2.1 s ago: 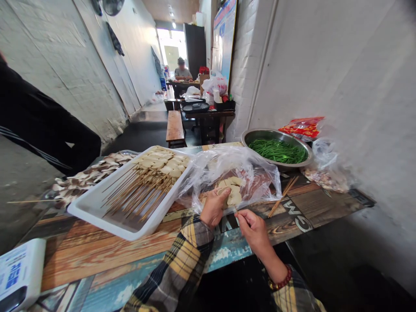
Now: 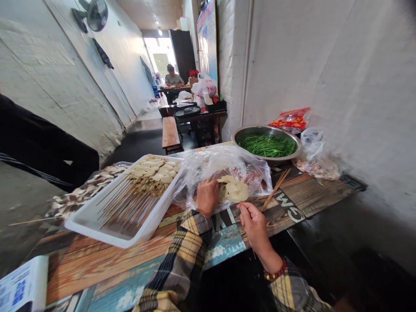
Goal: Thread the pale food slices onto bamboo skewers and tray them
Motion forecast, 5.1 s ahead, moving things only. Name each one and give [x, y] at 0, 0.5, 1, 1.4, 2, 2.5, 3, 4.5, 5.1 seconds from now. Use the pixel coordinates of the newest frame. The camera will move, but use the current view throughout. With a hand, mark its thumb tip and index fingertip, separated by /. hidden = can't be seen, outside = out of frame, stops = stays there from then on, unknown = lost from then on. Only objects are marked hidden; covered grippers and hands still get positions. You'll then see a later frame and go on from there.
bamboo skewer with pale slices: [237, 194] [228, 201] [222, 207] stops
pale food slice: [220, 181] [211, 185] [206, 182] [206, 183] [207, 184] [208, 185] [210, 185] stops
left hand: [218, 184]/[220, 187] [208, 183]/[211, 184] [207, 184]/[205, 181] [207, 185]/[206, 182] [208, 188]/[209, 182] [210, 188]/[210, 183] [212, 189]/[210, 183] [210, 187]/[210, 190] [210, 187]/[211, 188]
right hand: [242, 206]/[236, 207] [235, 213]/[231, 216] [230, 218]/[227, 222] stops

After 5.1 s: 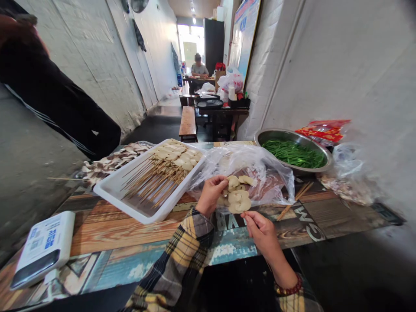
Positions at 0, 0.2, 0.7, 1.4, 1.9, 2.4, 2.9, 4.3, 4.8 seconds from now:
pale food slice: [232, 182] [232, 181] [232, 183] [234, 182] [230, 181] [232, 182] [232, 183] [236, 183] [241, 183]
left hand: [230, 181]/[230, 182] [230, 181]/[231, 182] [231, 182]/[231, 184] [236, 183]/[237, 184] [234, 182]/[231, 181] [235, 181]/[236, 182] [235, 182]/[235, 185] [238, 184]/[237, 187] [240, 187]/[234, 188]

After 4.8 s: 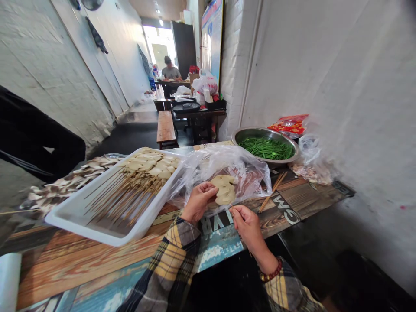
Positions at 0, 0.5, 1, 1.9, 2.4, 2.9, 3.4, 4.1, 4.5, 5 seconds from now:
left hand: [219, 188]/[214, 191] [207, 179]/[216, 183] [224, 190]/[226, 193] [217, 185]/[220, 184] [216, 185]/[219, 184] [217, 185]/[219, 186] [217, 185]/[220, 187] [223, 187]/[223, 186] [224, 188]/[225, 188] [217, 184]/[220, 182]

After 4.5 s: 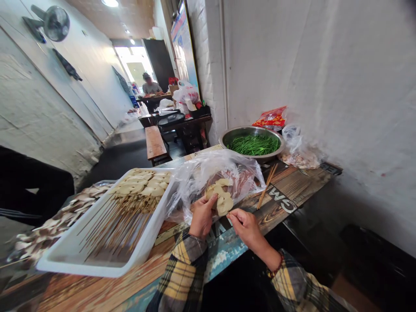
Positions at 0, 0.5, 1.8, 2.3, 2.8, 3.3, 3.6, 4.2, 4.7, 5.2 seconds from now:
bamboo skewer with pale slices: [225, 206] [223, 204] [244, 195] [244, 193] [250, 191] [250, 191] [251, 192] [248, 192] [235, 205] [223, 214]
pale food slice: [215, 192] [216, 193] [238, 183] [239, 183] [244, 180] [245, 180] [245, 180] [242, 180] [225, 193] [212, 205]
pale food slice: hidden hidden hidden [212, 194] [213, 186] [217, 191] [216, 190] [219, 191] [205, 193] [198, 194]
left hand: [219, 194]/[221, 194] [211, 192]/[215, 189] [217, 204]/[222, 197] [215, 200]/[214, 198] [210, 188]/[211, 184] [220, 200]/[218, 197] [217, 197]/[214, 194] [220, 190]/[215, 192] [208, 196]/[201, 190] [198, 194]/[197, 192]
right hand: [230, 215]/[229, 222] [230, 215]/[226, 220] [248, 205]/[244, 208] [249, 204]/[244, 207] [253, 204]/[247, 206] [254, 204]/[248, 206] [255, 204]/[248, 206] [253, 205]/[246, 208] [240, 215]/[237, 221] [231, 225]/[229, 232]

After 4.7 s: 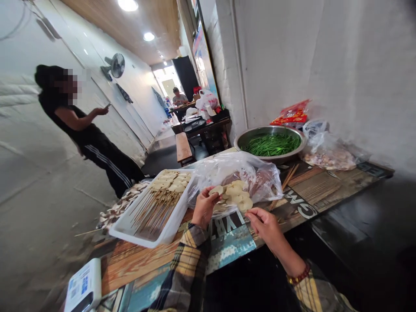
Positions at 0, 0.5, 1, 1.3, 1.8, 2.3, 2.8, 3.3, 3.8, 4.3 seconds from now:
bamboo skewer with pale slices: [243, 203] [234, 211] stops
pale food slice: [235, 192] [224, 202] stops
left hand: [219, 193]/[215, 188] [211, 191]/[211, 190] [209, 191]/[210, 191] [209, 192]/[210, 190] [209, 192]/[209, 191] [209, 192]/[209, 192] [212, 193]/[211, 192] stops
right hand: [247, 212]/[245, 218] [239, 221]/[239, 228] [237, 225]/[239, 230] stops

